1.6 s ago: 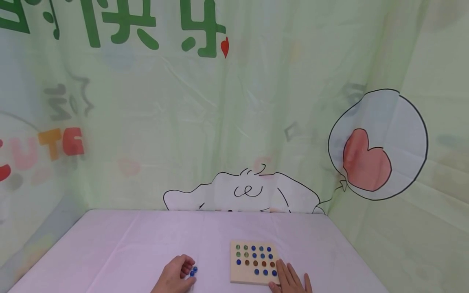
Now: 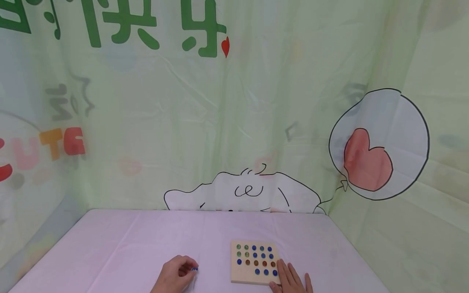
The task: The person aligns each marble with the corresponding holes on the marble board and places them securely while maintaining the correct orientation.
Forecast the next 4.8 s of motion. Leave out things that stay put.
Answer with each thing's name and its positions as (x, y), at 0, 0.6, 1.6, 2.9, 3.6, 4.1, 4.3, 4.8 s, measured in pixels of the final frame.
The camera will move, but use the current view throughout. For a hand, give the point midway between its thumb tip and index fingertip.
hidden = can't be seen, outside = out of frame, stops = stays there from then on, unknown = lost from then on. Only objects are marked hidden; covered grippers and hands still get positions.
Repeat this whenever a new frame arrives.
blue glass marble: (194, 270) (195, 268) (208, 264) (225, 262) hidden hidden hidden (246, 265)
left hand: (209, 269) (209, 267) (222, 263) (239, 261) (249, 263) (254, 264) (257, 264) (260, 265)

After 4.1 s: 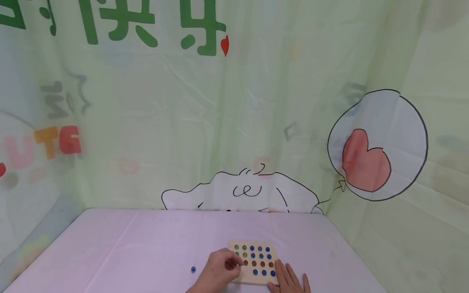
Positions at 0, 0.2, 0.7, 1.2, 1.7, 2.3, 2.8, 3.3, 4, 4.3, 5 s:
left hand: (253, 265) (256, 265) (258, 266) (260, 268) (260, 271) (257, 268) (252, 265) (243, 262) (231, 257) (225, 255) (212, 255)

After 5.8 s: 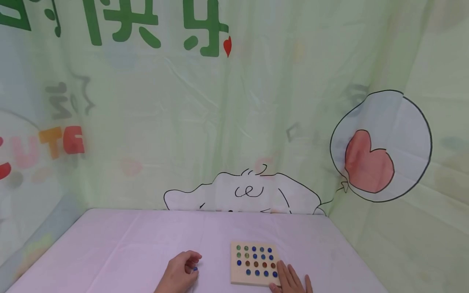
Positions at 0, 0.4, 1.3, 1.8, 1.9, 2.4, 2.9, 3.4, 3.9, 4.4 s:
blue glass marble: (195, 269) (195, 269) hidden hidden hidden hidden hidden (222, 264) (228, 264) (234, 265)
left hand: (210, 264) (210, 267) (211, 265) (215, 263) (217, 262) (225, 260) (232, 262) (238, 265) (243, 264) (247, 265)

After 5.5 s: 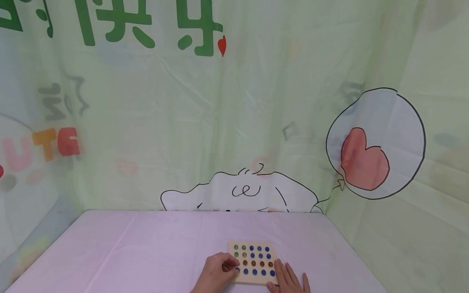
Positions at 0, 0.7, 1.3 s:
left hand: (250, 267) (249, 267) (238, 265)

